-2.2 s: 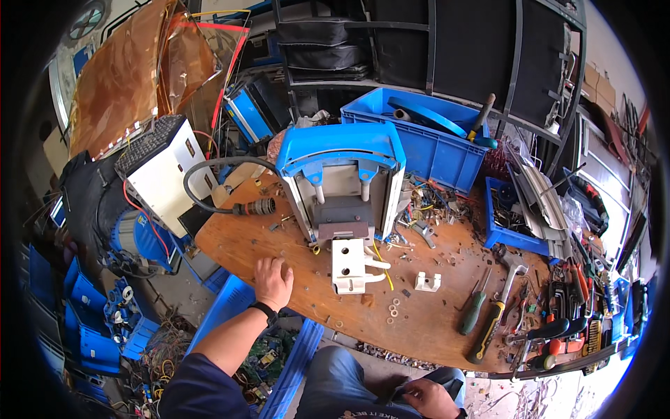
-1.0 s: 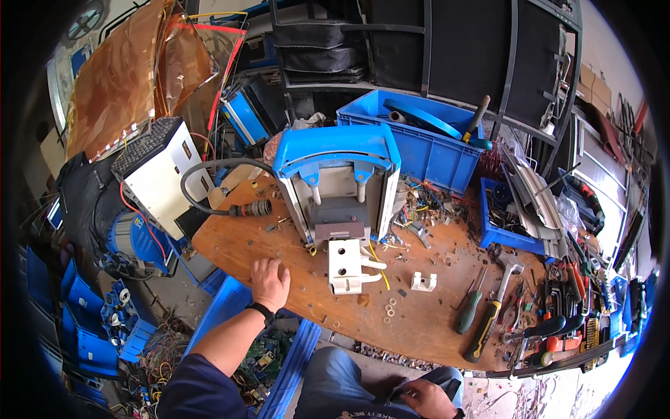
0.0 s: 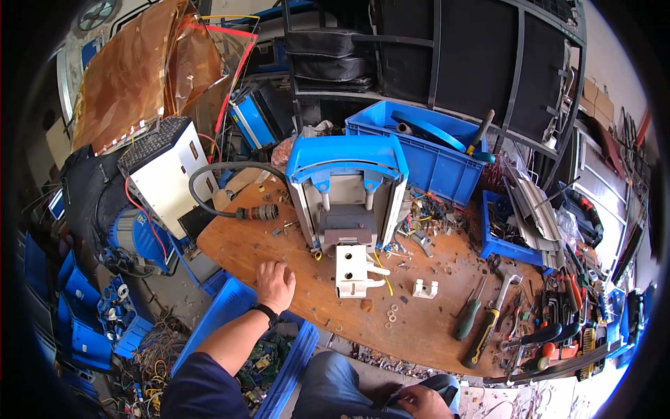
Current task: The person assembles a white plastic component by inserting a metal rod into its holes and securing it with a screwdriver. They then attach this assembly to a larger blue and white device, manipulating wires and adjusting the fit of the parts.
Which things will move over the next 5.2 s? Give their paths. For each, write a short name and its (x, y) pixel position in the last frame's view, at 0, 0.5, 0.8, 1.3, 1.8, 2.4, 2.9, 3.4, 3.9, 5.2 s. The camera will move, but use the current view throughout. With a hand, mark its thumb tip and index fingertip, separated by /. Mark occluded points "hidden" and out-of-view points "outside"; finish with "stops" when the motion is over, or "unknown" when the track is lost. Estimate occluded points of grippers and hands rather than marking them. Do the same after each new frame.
left hand: (292, 275)/(285, 266) (286, 275)/(280, 265) (279, 273)/(274, 263) (279, 272)/(272, 264) (277, 272)/(269, 265) (277, 271)/(271, 262) (280, 272)/(275, 260) (294, 271)/(284, 260) stops
right hand: (405, 401)/(403, 394) (402, 405)/(402, 397) (402, 407)/(403, 399) (407, 409)/(407, 400) (405, 411)/(406, 402) (403, 412)/(404, 404) (401, 413)/(402, 404) (398, 394)/(400, 376) (382, 319)/(405, 279) (355, 296)/(375, 255)

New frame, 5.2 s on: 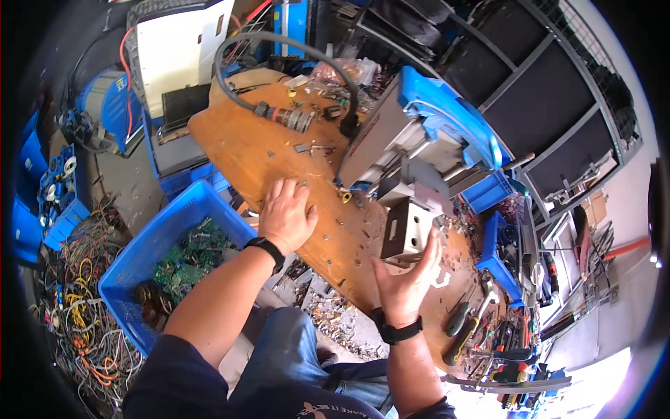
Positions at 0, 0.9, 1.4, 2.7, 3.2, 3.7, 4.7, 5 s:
blue and white machine with white bracket: (417, 155) (424, 153) (420, 144) (416, 124) stops
right hand: (379, 260)/(437, 229) (389, 258)/(394, 222) (397, 258)/(409, 208) (460, 127)/(454, 89) (459, 124)/(453, 87) (460, 121)/(453, 84) (459, 120)/(459, 81) (461, 121)/(461, 79)

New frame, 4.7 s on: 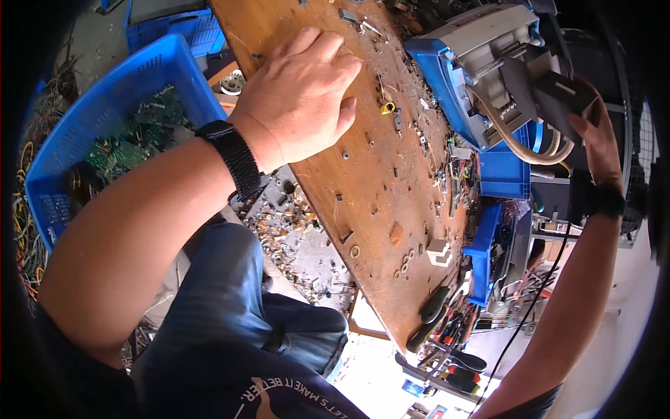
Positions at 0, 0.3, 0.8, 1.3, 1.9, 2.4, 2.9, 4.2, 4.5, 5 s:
blue and white machine with white bracket: (494, 82) (493, 77) (493, 78) (517, 72) (527, 76) (521, 74) (520, 68) (538, 83) stops
left hand: (340, 98)/(343, 67) (341, 102)/(342, 75) (342, 102)/(346, 74) (332, 106)/(338, 71) (323, 103)/(333, 65) (326, 103)/(334, 67) (327, 103)/(336, 66) (319, 98)/(329, 64) (315, 97)/(321, 65) (316, 100)/(323, 67)
right hand: (571, 118)/(572, 80) (574, 121)/(575, 81) (576, 122)/(576, 83) (563, 120)/(568, 79) (556, 112)/(563, 74) (560, 116)/(565, 76) (565, 115)/(567, 77) (577, 164)/(570, 156) (564, 102)/(583, 104) (541, 138)/(569, 110)

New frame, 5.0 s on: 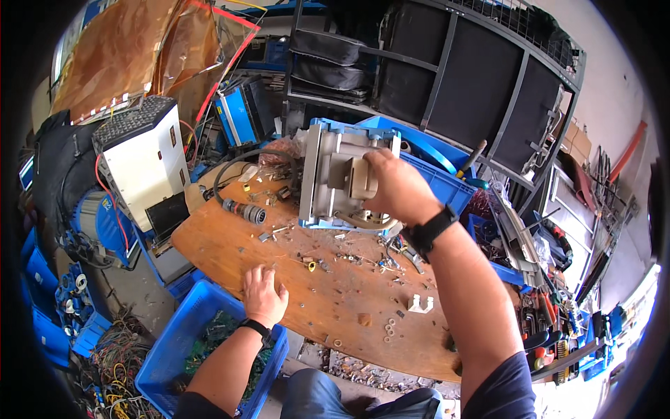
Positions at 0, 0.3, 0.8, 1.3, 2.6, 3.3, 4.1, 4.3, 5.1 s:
blue and white machine with white bracket: (345, 175) (353, 182) (352, 189) (352, 193) (351, 210) stops
green-handled screwdriver: (461, 323) (461, 323) (461, 323) (461, 323) (461, 323) (461, 323) (490, 309) (479, 338) (475, 363)
left hand: (282, 287)/(273, 271) (280, 286)/(271, 270) (281, 287)/(271, 271) (279, 288)/(270, 271) (276, 285)/(269, 270) (270, 281)/(263, 267) (281, 287)/(274, 282) (311, 327)/(303, 326) (396, 307)/(397, 293)
right hand: (369, 202)/(368, 160) (370, 233)/(381, 192) (357, 272)/(369, 236) (358, 282)/(368, 248) (354, 308)/(358, 281) (438, 332)/(455, 321) (493, 329)/(502, 313) (488, 360)/(492, 339) (482, 388)/(485, 368)

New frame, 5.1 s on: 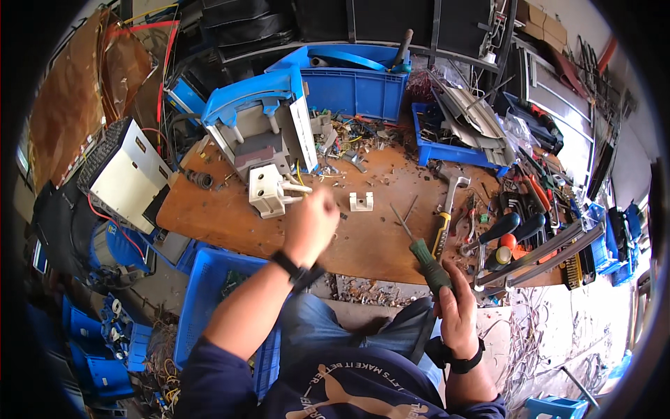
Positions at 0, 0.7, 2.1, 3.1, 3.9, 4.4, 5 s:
green-handled screwdriver: (425, 259) (335, 237) (425, 177) hidden (427, 216) stops
thin metal hex key: (409, 209) (409, 209) (409, 209) (393, 213) (359, 210) (322, 207) (295, 252)
left hand: (327, 210)/(324, 197) (309, 269)/(302, 259) (240, 249)/(230, 241) (236, 220)/(227, 210) (228, 207)/(219, 205) (303, 260)/(301, 245) (301, 275)/(300, 270)
right hand: (441, 291)/(445, 265) (379, 234)/(378, 214) (426, 198)/(433, 195) (401, 217)/(406, 219) (372, 203)/(376, 194) (325, 243)/(329, 228) (297, 265)/(297, 256)

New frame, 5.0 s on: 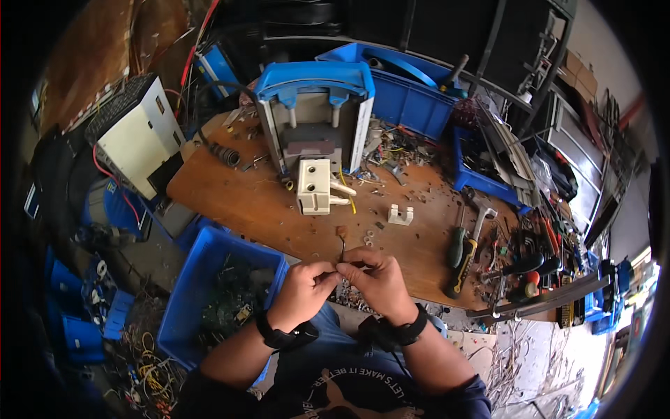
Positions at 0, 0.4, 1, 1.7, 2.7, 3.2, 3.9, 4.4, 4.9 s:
thin metal hex key: (342, 255) (324, 235) (307, 228) (296, 223) (290, 214) (312, 223) (323, 218) stops
left hand: (339, 278)/(338, 272) (274, 219)/(269, 216) (277, 206)/(266, 193) (276, 208)/(267, 196) (276, 209)/(267, 197) (275, 208)/(267, 199) (295, 181)/(303, 204) (303, 183)/(312, 203) (307, 174)/(322, 185)
right hand: (341, 268)/(341, 258) (323, 237)/(321, 245) (306, 225)/(303, 237) (300, 216)/(297, 225) (298, 208)/(285, 218) (311, 222)/(304, 237) (325, 222)/(322, 238) (325, 221)/(324, 236) (328, 226)/(329, 235)

